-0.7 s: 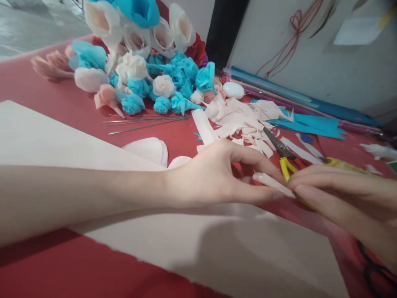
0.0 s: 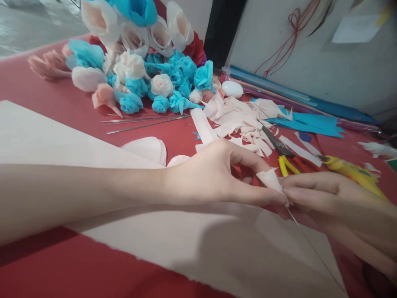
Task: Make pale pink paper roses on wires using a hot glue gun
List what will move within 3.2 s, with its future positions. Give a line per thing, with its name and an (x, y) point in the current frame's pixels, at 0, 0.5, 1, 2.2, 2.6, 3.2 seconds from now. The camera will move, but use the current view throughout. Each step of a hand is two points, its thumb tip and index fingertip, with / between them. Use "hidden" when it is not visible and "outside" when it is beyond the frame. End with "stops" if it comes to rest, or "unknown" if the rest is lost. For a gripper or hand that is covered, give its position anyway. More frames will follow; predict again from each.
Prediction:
pale pink paper rosebud on wire: (272, 184) (277, 186) (278, 190) (279, 190) (273, 173) (264, 156)
left hand: (304, 207)/(284, 210) (296, 206)/(280, 203) (288, 210)/(281, 204) (292, 207)/(280, 201) (293, 189)/(268, 184) (281, 170)/(260, 169)
right hand: (275, 204)/(282, 213) (276, 194)/(281, 212) (274, 199)/(289, 222) (287, 178)/(287, 190) (291, 201)/(277, 182) (283, 204)/(266, 169)

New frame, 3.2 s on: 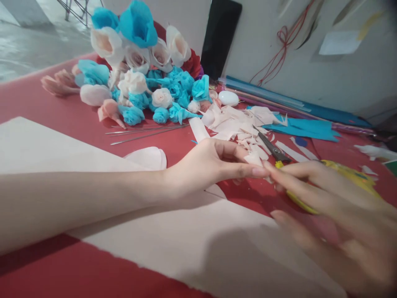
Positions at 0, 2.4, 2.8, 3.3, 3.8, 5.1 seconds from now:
pale pink paper rosebud on wire: (258, 164) (268, 171) stops
left hand: (273, 177)/(255, 176) (271, 176)/(263, 180) (272, 179)/(264, 181) (273, 179)/(266, 183) (269, 178)/(265, 182) (274, 181)/(281, 188)

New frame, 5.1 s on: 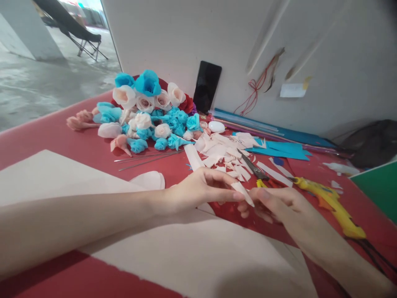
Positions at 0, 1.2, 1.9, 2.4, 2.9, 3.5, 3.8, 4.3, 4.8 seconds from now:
pale pink paper rosebud on wire: (243, 193) (276, 187) (325, 236) (313, 245) (294, 225) (270, 196) (230, 197) (227, 200) (225, 200)
left hand: (245, 199)/(249, 203) (242, 191)/(243, 188) (322, 234)/(324, 231) (317, 238)/(322, 239) (304, 232)/(308, 221) (236, 177)/(234, 188) (202, 211)/(212, 211) (205, 212)/(209, 214) (205, 213)/(209, 216)
right hand: (252, 190)/(244, 217) (261, 200)/(256, 206) (296, 212)/(291, 229) (276, 219)/(292, 239) (270, 217)/(262, 230) (261, 199)/(254, 202) (236, 202)/(233, 199) (234, 203)/(232, 201) (231, 202)/(230, 203)

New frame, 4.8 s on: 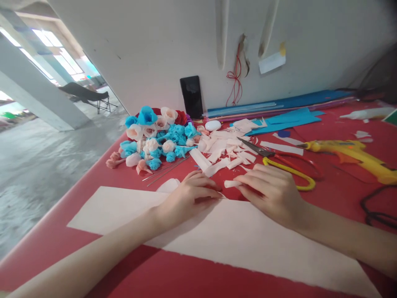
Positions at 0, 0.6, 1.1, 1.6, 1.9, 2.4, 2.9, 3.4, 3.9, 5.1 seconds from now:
pale pink paper rosebud on wire: (231, 184) (231, 184) (231, 184) (231, 184) (231, 184) (231, 185) (234, 185) (249, 181) (265, 155) (265, 154)
pale pink paper petal: (220, 195) (220, 201) (219, 200) (222, 200) (222, 201) (224, 201) (221, 190) (228, 180) (245, 163) (245, 160)
pale pink paper petal: hidden hidden hidden hidden hidden hidden hidden (232, 191) (231, 192) (240, 199)
left hand: (218, 199)/(222, 201) (216, 198)/(219, 204) (215, 197)/(223, 195) (217, 199)/(220, 205) (217, 200)/(220, 205) (217, 199)/(222, 207) (216, 186)/(214, 186) (231, 181)/(224, 175) (233, 190)/(234, 190) (241, 212)/(248, 199)
right hand: (236, 183)/(237, 185) (237, 184)/(238, 186) (238, 184)/(237, 185) (237, 184)/(236, 185) (238, 184)/(237, 186) (239, 184)/(238, 186) (241, 183)/(238, 184) (241, 178)/(239, 183) (255, 155)/(255, 158) (257, 153)/(257, 157)

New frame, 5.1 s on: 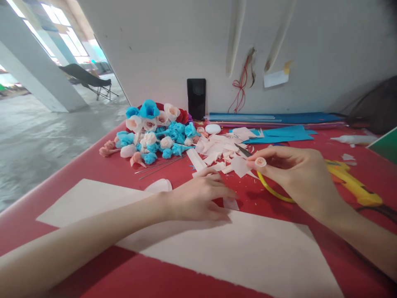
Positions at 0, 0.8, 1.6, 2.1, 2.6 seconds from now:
pale pink paper rosebud on wire: (260, 162) (285, 155) (276, 166) (273, 160) (268, 160)
pale pink paper petal: (240, 166) (250, 157) (265, 158) (264, 154) (260, 159)
left hand: (231, 217)/(238, 205) (249, 153)/(258, 156) (266, 162)/(305, 157) (264, 157)/(286, 183) (272, 165)/(307, 166)
right hand: (253, 161)/(252, 164) (258, 158)/(260, 159) (262, 163)/(256, 176) (250, 181)/(253, 191) (253, 172)/(254, 175)

